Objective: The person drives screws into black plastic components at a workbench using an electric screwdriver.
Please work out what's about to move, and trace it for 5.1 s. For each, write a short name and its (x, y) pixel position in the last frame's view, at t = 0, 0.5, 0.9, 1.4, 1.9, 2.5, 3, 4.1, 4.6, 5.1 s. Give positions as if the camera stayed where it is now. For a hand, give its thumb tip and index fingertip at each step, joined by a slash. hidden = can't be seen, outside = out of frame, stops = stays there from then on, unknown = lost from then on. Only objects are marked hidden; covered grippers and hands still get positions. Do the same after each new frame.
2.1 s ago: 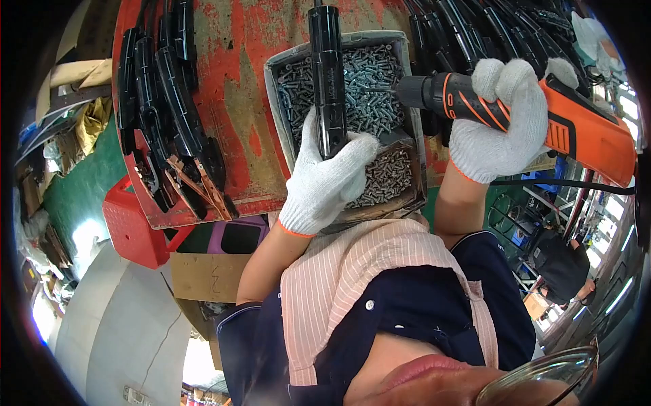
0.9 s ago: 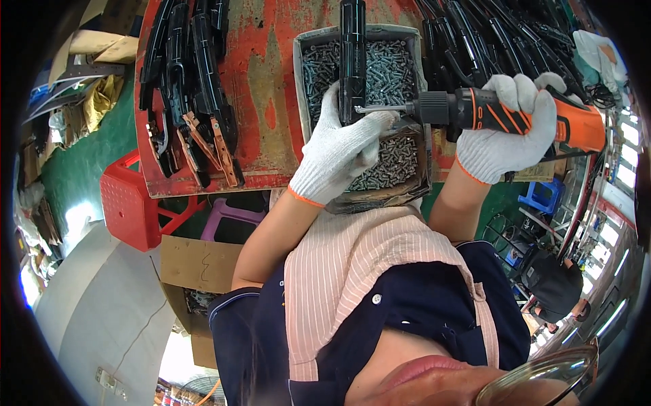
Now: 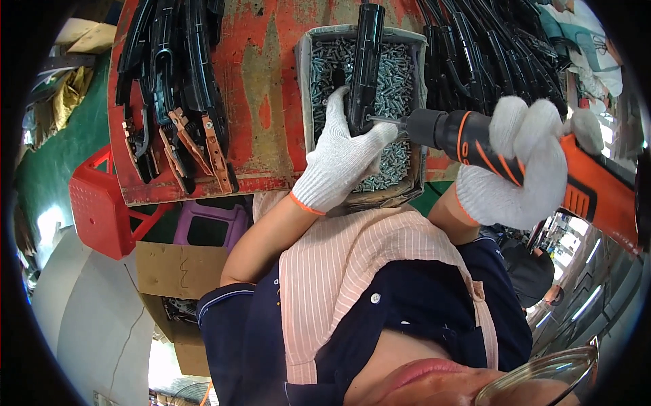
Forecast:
orange and black electric screwdriver: (539, 160) (526, 167) (535, 219) (566, 200) (393, 76) (408, 117) (408, 117) (408, 117) (408, 67) (533, 161)
black plastic electrode holder with cable: (365, 69) (353, 54) (500, 53) hidden hidden hidden hidden hidden hidden hidden
black plastic electrode holder with cable: hidden hidden hidden hidden (190, 69) (273, 21) outside (360, 31) (345, 71) (359, 81)
left hand: (395, 130)/(351, 95) (384, 117)/(342, 83) (503, 118)/(496, 96) (499, 141)/(485, 88) (188, 182)/(170, 177) (307, 166)/(252, 100) (304, 24)/(298, 20) outside (378, 116)/(356, 79) (374, 99)/(368, 110)
right hand: (531, 138)/(565, 130) (477, 103)/(536, 105) (559, 235)/(572, 238) (578, 214)/(589, 180) (381, 42)/outside outside unknown

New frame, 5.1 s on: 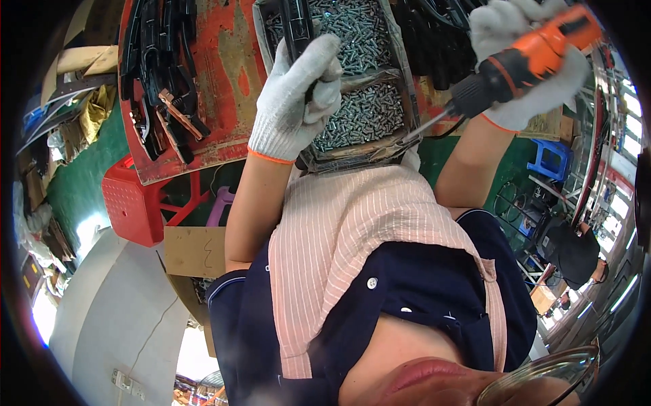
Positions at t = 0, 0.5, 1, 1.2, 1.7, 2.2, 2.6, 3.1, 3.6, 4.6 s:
orange and black electric screwdriver: (524, 63) (520, 98) (509, 84) (517, 93) (518, 80) (503, 80) (483, 87) (525, 69) (478, 21) (509, 42)
black plastic electrode holder with cable: (298, 30) (304, 34) (308, 32) (309, 21) (313, 34) (316, 33) (315, 27) (302, 17) (284, 29) (305, 22)
left hand: (326, 44)/(329, 58) (324, 46)/(337, 50) (332, 43)/(340, 48) (329, 37)/(315, 35) (271, 31)/(339, 58) (313, 38)/(335, 59) (286, 48)/(322, 50) (317, 47)/(321, 52) (332, 72)/(304, 46) (352, 66)/(316, 47)
right hand: (575, 52)/outside (525, 89)/(550, 65) (516, 81)/(516, 77) (540, 81)/(553, 62) (548, 75)/(566, 67) (487, 59)/(531, 34) (489, 76)/(536, 44) (529, 61)/(575, 41) (470, 6)/outside (539, 33)/(554, 13)

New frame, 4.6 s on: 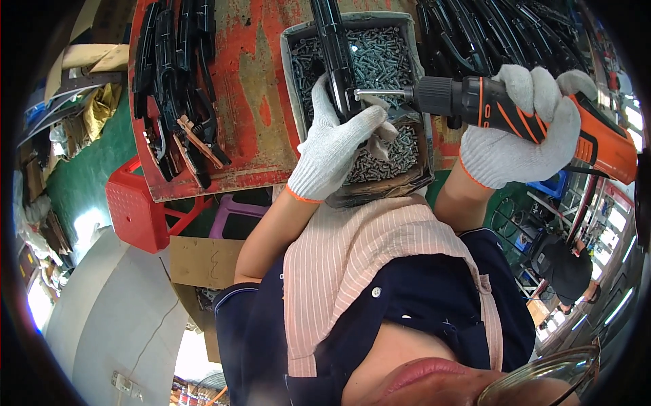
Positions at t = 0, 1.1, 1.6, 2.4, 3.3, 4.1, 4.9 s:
orange and black electric screwdriver: (534, 117) (535, 121) (525, 110) (571, 192) (392, 65) (406, 99) (406, 99)
black plastic electrode holder with cable: (335, 56) (339, 57) (347, 62) (376, 26) hidden hidden hidden
black plastic electrode holder with cable: hidden hidden hidden outside outside (276, 14) (264, 5)
left hand: (379, 108)/(340, 78) (380, 110)/(337, 78) (387, 116)/(338, 86) (431, 107)/(398, 73) (247, 102)/(216, 84) (213, 116)/(190, 104) (278, 80)/(242, 80)
right hand: (563, 110)/(581, 86) (546, 108)/(548, 108) (558, 112)/(585, 84) (588, 197)/(598, 181) (378, 73)/(408, 16) (251, 2)/outside outside

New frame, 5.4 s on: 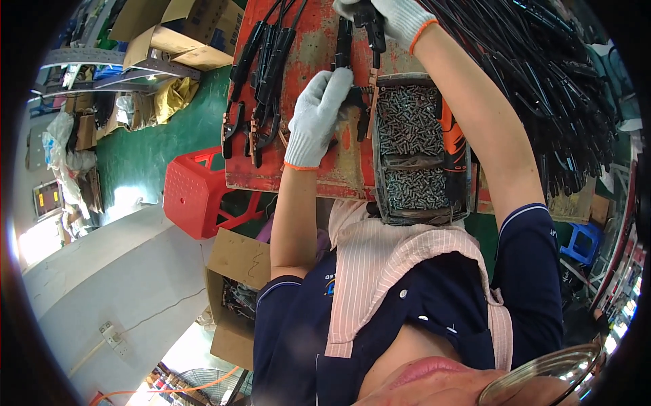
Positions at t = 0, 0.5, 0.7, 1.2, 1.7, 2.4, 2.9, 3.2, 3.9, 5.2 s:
orange and black electric screwdriver: (453, 137) (453, 137) (453, 137) (453, 137) (448, 129) (563, 188) (548, 203) (539, 200) (552, 184) (530, 192)
black plastic electrode holder with cable: (372, 28) (395, 43) (394, 43) (383, 65) (409, 108) (414, 120) (413, 112) (419, 114) (414, 119) (407, 102)
left hand: (344, 74)/(352, 84) (362, 62)/(355, 51) (366, 59)/(357, 43) (351, 33)/(331, 11) (430, 122)/(422, 103) (419, 154)/(421, 108) (412, 119)/(423, 120) (420, 120)/(423, 130) (397, 104)/(413, 113) (388, 106)/(412, 108)
right hand: outside outside outside outside/(381, 1) (423, 50)/(445, 20) (599, 199)/(602, 153) (549, 192)/(568, 176) (536, 192)/(555, 175) (578, 173)/(581, 161) (512, 162)/(545, 145)

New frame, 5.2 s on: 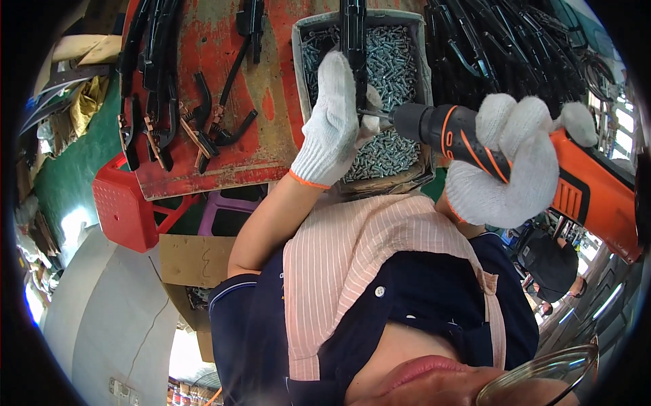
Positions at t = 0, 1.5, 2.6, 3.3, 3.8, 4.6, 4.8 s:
orange and black electric screwdriver: (519, 162) (526, 91) (537, 132) (532, 111) (555, 203) (402, 56) (416, 76)
black plastic electrode holder with cable: (353, 49) (327, 42) (347, 43) (342, 43) (466, 18) hidden hidden
black plastic electrode holder with cable: (251, 22) (251, 22) (251, 22) (251, 22) (251, 22) outside outside
left hand: (322, 56)/(353, 54) (372, 97)/(347, 74) (394, 102)/(341, 70) (386, 105)/(337, 71) (499, 86)/(463, 36) (253, 119)/(242, 119) (263, 122)/(247, 119)
right hand: (519, 143)/(564, 130) (560, 77)/(562, 65) (552, 130)/(576, 94) (500, 57)/(555, 37) (585, 212)/(596, 199) (377, 29)/outside outside

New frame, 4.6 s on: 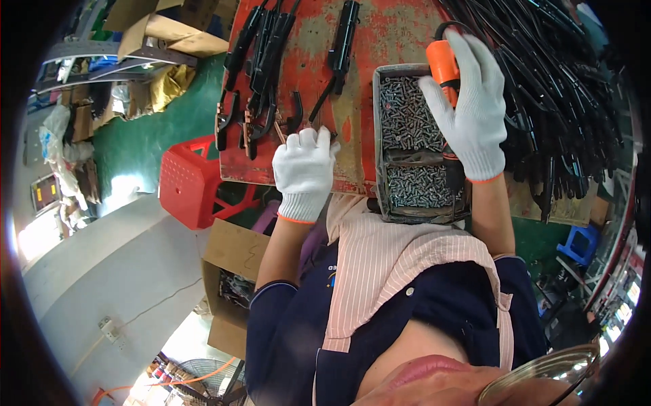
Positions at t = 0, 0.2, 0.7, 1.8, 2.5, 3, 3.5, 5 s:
orange and black electric screwdriver: (449, 107) (458, 123) (458, 123) hidden (498, 136) (551, 168) (544, 164) (541, 167)
black plastic electrode holder with cable: (344, 43) (340, 44) (356, 56) (397, 58) (398, 111) (407, 103) (407, 104) (416, 105)
left hand: (331, 139)/(322, 137) (338, 142)/(327, 136) (320, 109)/(308, 79) (424, 68)/outside (416, 179)/(407, 128) (426, 143)/(428, 142) (432, 154)/(418, 135) (441, 168)/(413, 122)
right hand: (430, 83)/(450, 42) (364, 41)/(369, 7) (332, 5)/(325, 18) outside/(401, 1) (493, 114)/(503, 80) (568, 161)/(583, 146) (557, 161)/(549, 146) (567, 158)/(573, 147)

